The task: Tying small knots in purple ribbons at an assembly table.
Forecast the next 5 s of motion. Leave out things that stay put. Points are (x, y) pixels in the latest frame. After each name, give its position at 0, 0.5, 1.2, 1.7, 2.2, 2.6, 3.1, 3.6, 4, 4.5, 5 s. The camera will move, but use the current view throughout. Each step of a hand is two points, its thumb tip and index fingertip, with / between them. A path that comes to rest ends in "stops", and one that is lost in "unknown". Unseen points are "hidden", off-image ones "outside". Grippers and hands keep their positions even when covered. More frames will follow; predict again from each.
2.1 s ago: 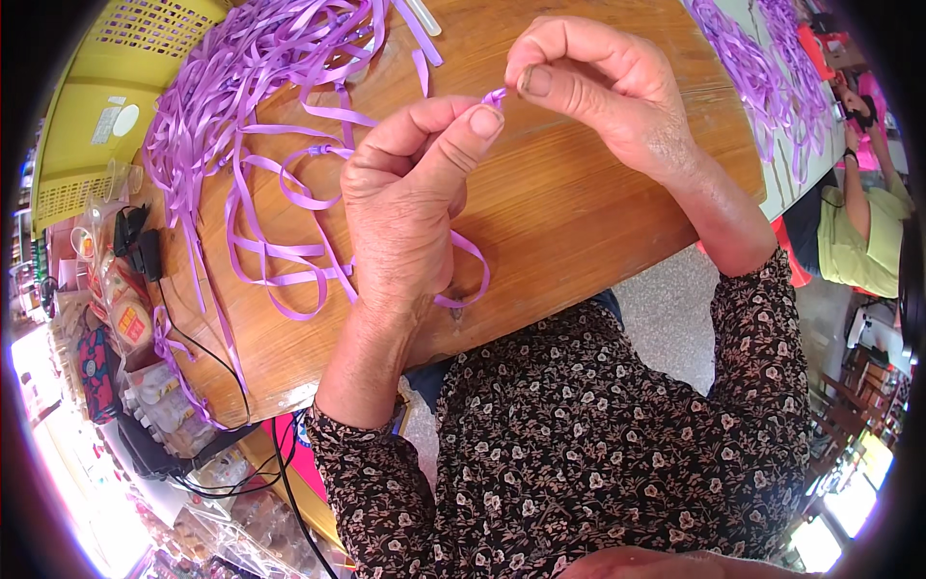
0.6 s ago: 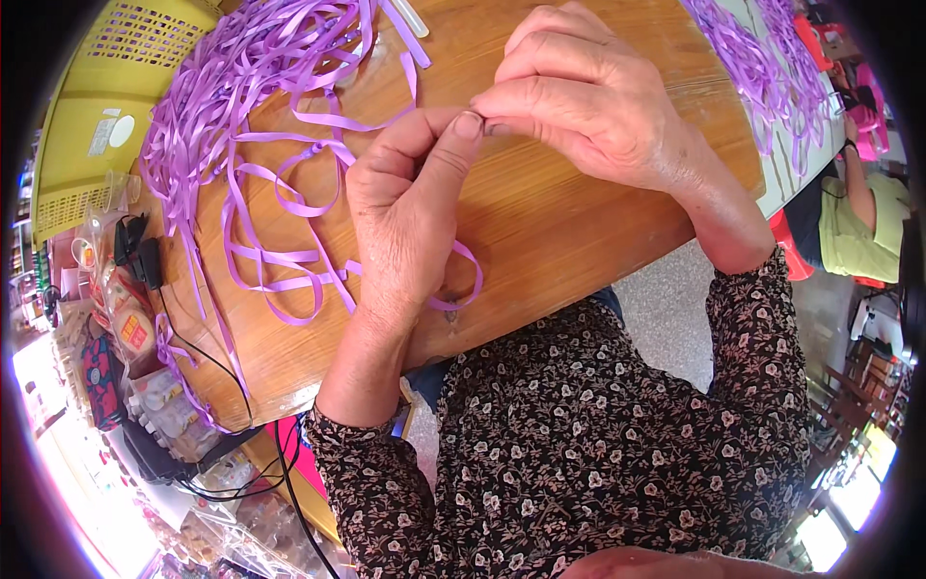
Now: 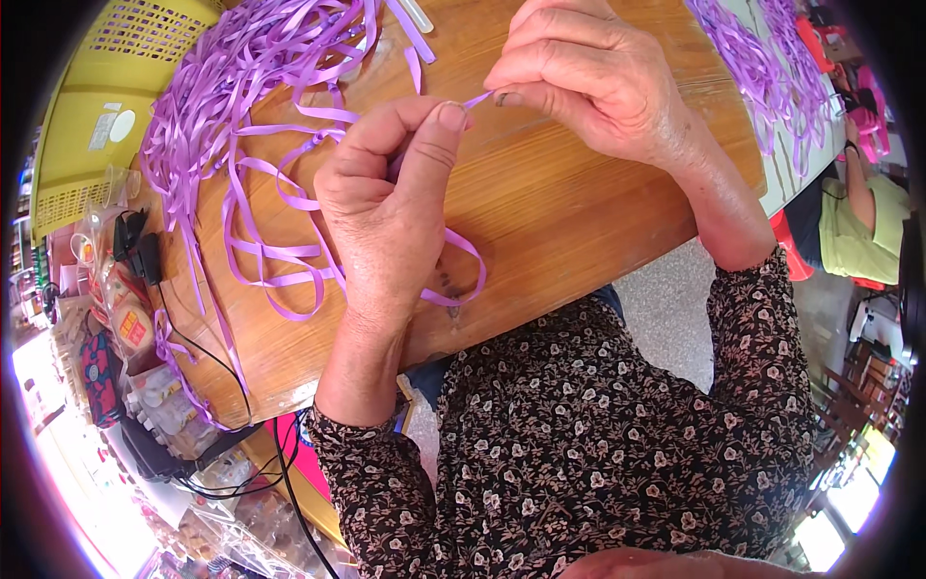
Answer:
purple ribbon with clasp: (475, 101) (475, 104) (441, 65) (457, 79) (470, 116) (471, 110) (440, 30) (434, 18) (374, 52) (464, 163) (390, 177)
left hand: (443, 109)/(455, 105) (446, 121)/(459, 119) (428, 108)/(411, 98) (421, 108)/(432, 100) (427, 110)/(461, 104) (465, 125)/(468, 98) (297, 116)/(301, 105) (143, 257)/(147, 250) (155, 248)/(155, 232) (233, 203)/(229, 177) (356, 185)/(342, 148)
right hand: (511, 87)/(499, 72) (506, 91)/(482, 71) outside outside (488, 131)/(466, 87) (499, 122)/(480, 83) (583, 17)/outside (775, 28)/(773, 14) (769, 28)/(758, 10) (736, 15)/outside (452, 139)/(399, 105)

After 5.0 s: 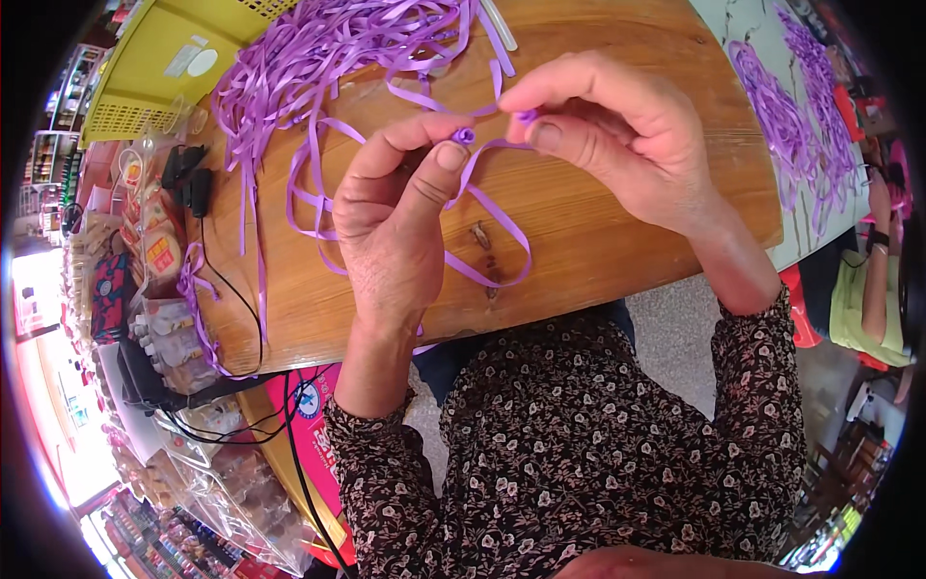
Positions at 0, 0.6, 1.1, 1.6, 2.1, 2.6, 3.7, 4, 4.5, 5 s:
purple ribbon with clasp: (485, 148) (496, 137) (495, 135) (496, 134) (493, 139) (500, 143) (508, 154) (511, 160) (525, 178) (508, 152)
left hand: (451, 150)/(447, 118) (486, 157)/(478, 124) (479, 145)/(475, 122) (482, 146)/(479, 132) (486, 154)/(477, 137) (492, 158)/(482, 149) (490, 174)/(487, 157) (500, 175)/(495, 158) (504, 190)/(502, 171) (495, 168)/(491, 158)
right hand: (540, 129)/(510, 92) (530, 144)/(507, 117) (515, 144)/(502, 124) (527, 134)/(514, 112) (522, 148)/(511, 133) (527, 154)/(518, 137) (530, 158)/(519, 142) (529, 163)/(521, 147) (541, 184)/(533, 167) (530, 171)/(517, 142)

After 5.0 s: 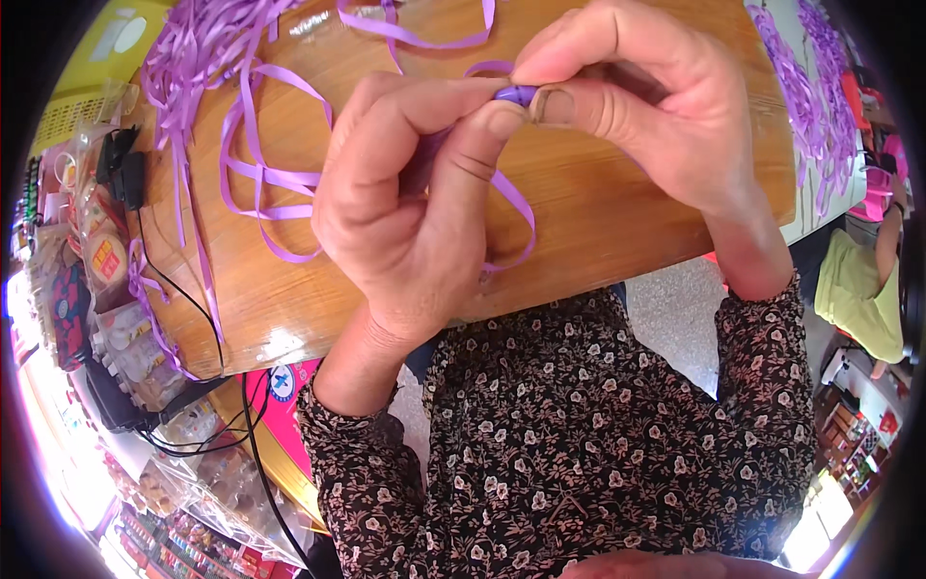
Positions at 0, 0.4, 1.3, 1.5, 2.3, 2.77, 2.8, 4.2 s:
purple ribbon with clasp: (514, 96) (516, 95) (529, 127) (542, 148) (519, 107) (502, 90) (501, 91) (525, 125)
left hand: (493, 118)/(489, 104) (496, 116)/(491, 90) (498, 139)/(503, 114) (503, 181)/(514, 130) (480, 111)/(496, 109) (454, 87)/(506, 104) (452, 86)/(505, 103) (521, 133)/(511, 120)
right hand: (545, 124)/(529, 83) (547, 111)/(523, 56) (552, 133)/(547, 101) (551, 170)/(559, 131) (548, 105)/(514, 70) (532, 133)/(508, 72) (531, 135)/(507, 73) (543, 131)/(543, 99)

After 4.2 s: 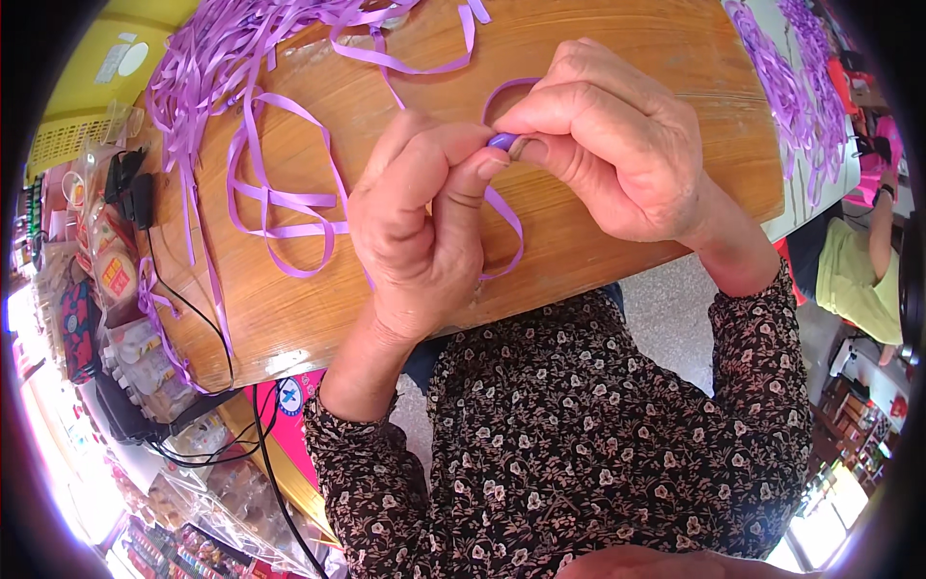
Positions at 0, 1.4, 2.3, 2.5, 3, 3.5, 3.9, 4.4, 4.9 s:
purple ribbon with clasp: (502, 142) (488, 115) (826, 92) hidden hidden hidden hidden hidden hidden
purple ribbon with clasp: (379, 58) (379, 58) (379, 58) (379, 58) (356, 40) outside (612, 127) (557, 87) (527, 94)
left hand: (499, 149)/(490, 138) (439, 111)/(477, 106) (440, 127)/(443, 116) (425, 117)/(430, 112) (292, 106)/(301, 88) (406, 85)/(398, 65) (406, 30)/(461, 29) (243, 35)/outside (323, 2)/outside
right hand: (518, 146)/(515, 117) (505, 127)/(484, 88) (844, 81)/(848, 75) (749, 23)/(752, 6) (403, 70)/(408, 52) (540, 35)/(534, 41) (652, 259)/(650, 247) (643, 120)/(632, 116) (673, 67)/(660, 59)

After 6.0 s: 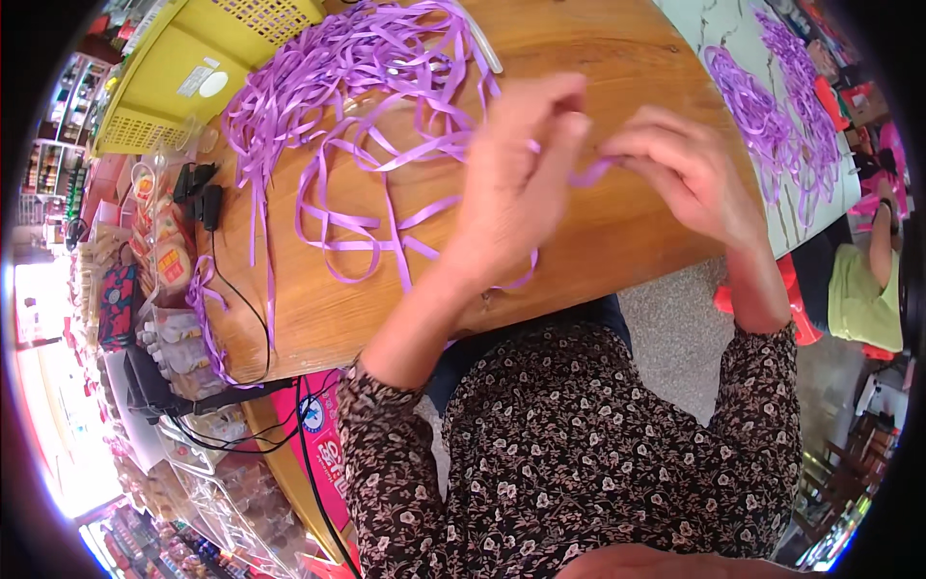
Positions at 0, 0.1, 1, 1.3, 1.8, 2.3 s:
purple ribbon with clasp: (463, 145) (485, 142) (521, 113) (517, 112) (523, 122) (533, 125)
left hand: (548, 112)/(557, 86) (617, 123)/(628, 114) (512, 109)/(523, 114) (505, 114)/(509, 122) (511, 116)/(515, 125) (524, 125)/(523, 132)
right hand: (632, 149)/(620, 136) (651, 141)/(642, 122) (555, 101)/(541, 84) (568, 83)/(555, 58) (559, 124)/(537, 104) (553, 128)/(538, 110)

